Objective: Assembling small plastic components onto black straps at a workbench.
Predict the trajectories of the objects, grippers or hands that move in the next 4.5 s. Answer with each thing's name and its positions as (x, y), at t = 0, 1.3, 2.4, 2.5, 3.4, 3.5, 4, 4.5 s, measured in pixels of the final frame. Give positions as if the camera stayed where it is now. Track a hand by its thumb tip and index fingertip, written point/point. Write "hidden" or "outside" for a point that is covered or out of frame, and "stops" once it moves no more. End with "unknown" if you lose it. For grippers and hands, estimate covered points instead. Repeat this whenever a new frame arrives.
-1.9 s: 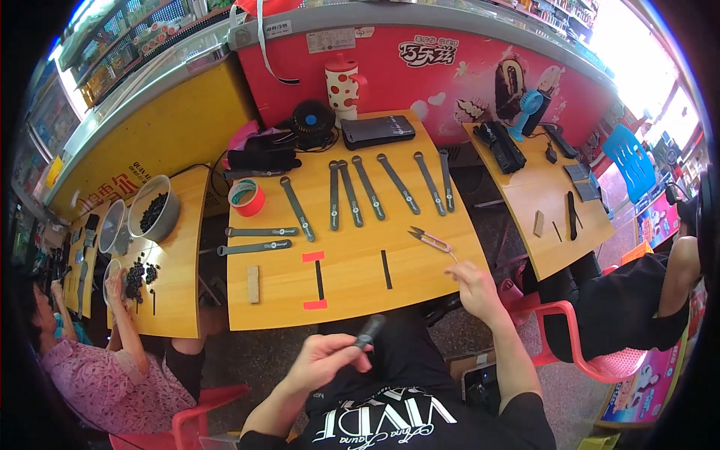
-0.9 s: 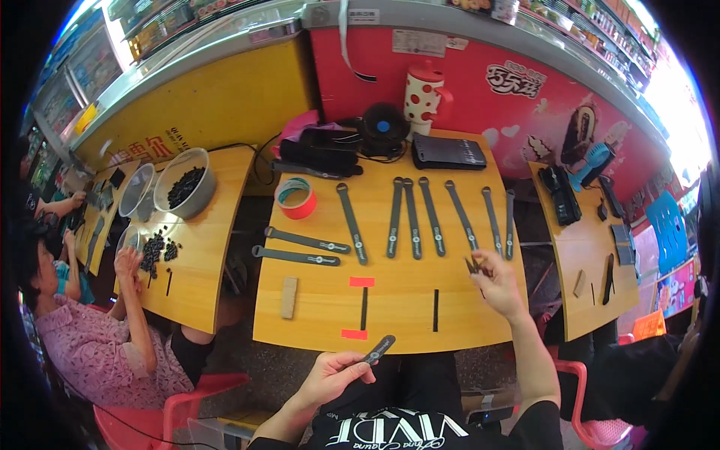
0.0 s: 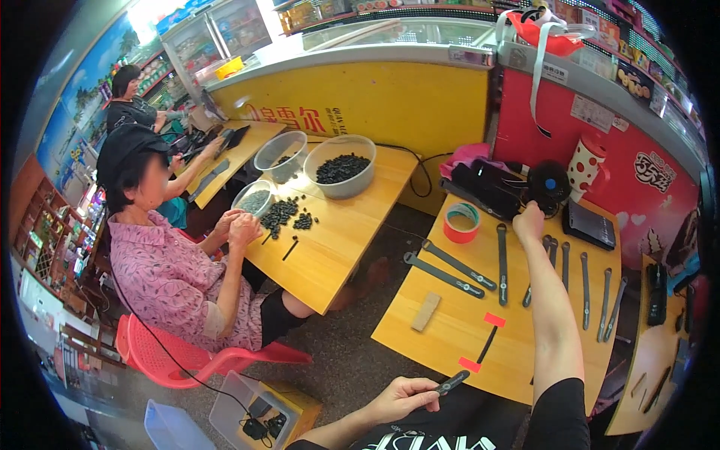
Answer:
black strap with white logo: (451, 384) (513, 421) (515, 350) stops
pink thread snips: (524, 207) (527, 226) stops
left hand: (435, 394)/(442, 395) (491, 424)/(491, 423) (480, 334)/(475, 341) (480, 333)/(474, 341) (474, 331)/(467, 336) (474, 331)/(467, 337) (471, 331)/(465, 336) (477, 330)/(471, 336)
right hand: (522, 218)/(528, 206) (528, 424)/(527, 426) (554, 364)/(554, 369) stops

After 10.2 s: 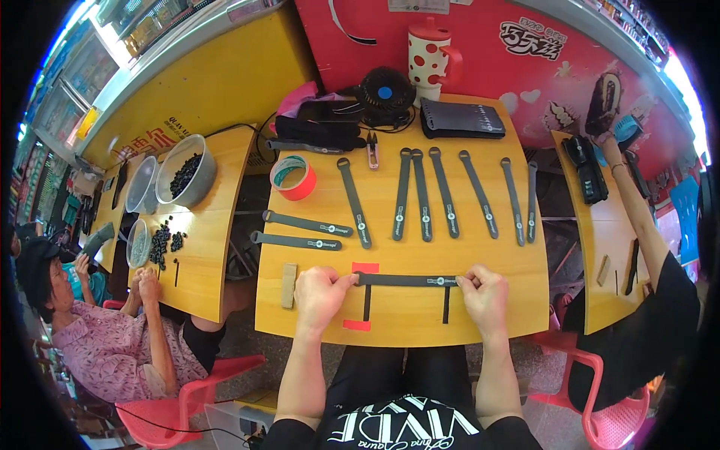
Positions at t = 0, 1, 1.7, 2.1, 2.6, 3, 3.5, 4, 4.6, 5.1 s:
black strap with white logo: (296, 242) (296, 242) (296, 242) (296, 242) (302, 238) (289, 343) (378, 365) (382, 402) (406, 314) (407, 299)
left hand: (354, 277)/(336, 291) (383, 327)/(374, 292) (385, 330)/(378, 293) (322, 282)/(320, 270) (262, 235)/(261, 241) (237, 367)/(234, 361) (330, 362)/(334, 361) (337, 404)/(342, 404) (351, 314)/(352, 321) (352, 299)/(352, 307)
right hand: (463, 279)/(470, 283) (429, 322)/(444, 296) (437, 316)/(452, 290) (484, 293)/(486, 282) (480, 298)/(484, 288) (381, 369)/(370, 321) (474, 363)/(461, 349) (427, 404)/(418, 399) (471, 311)/(471, 312) (467, 299)/(468, 295)

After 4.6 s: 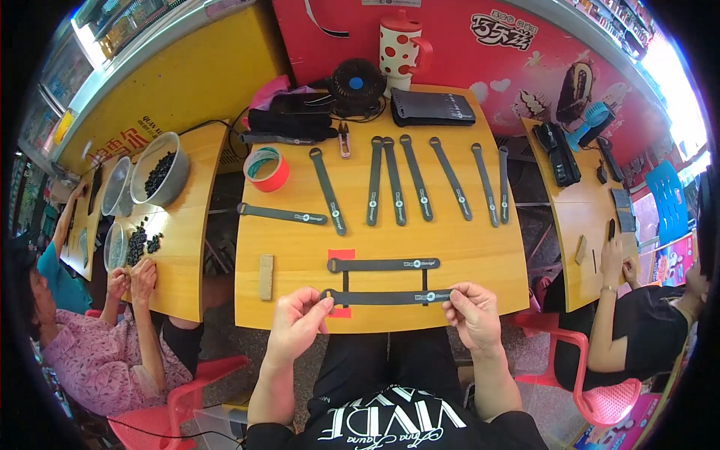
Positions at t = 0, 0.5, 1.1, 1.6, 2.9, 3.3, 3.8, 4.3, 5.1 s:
black strap with white logo: (386, 298) (386, 281) (385, 274) stops
left hand: (330, 301)/(332, 308) (331, 287)/(332, 294) (328, 281)/(329, 289) (326, 282)/(328, 289) (325, 283)/(328, 290) (325, 283)/(327, 290) (323, 283)/(325, 290) (333, 284)/(328, 293) (335, 279)/(329, 287)
right hand: (451, 292)/(450, 293) (446, 281)/(446, 277) (444, 275)/(445, 271) (444, 275)/(444, 270) (441, 276)/(448, 277) (441, 275)/(448, 276) (437, 275)/(445, 277) (445, 278)/(452, 280) (446, 279)/(453, 279)

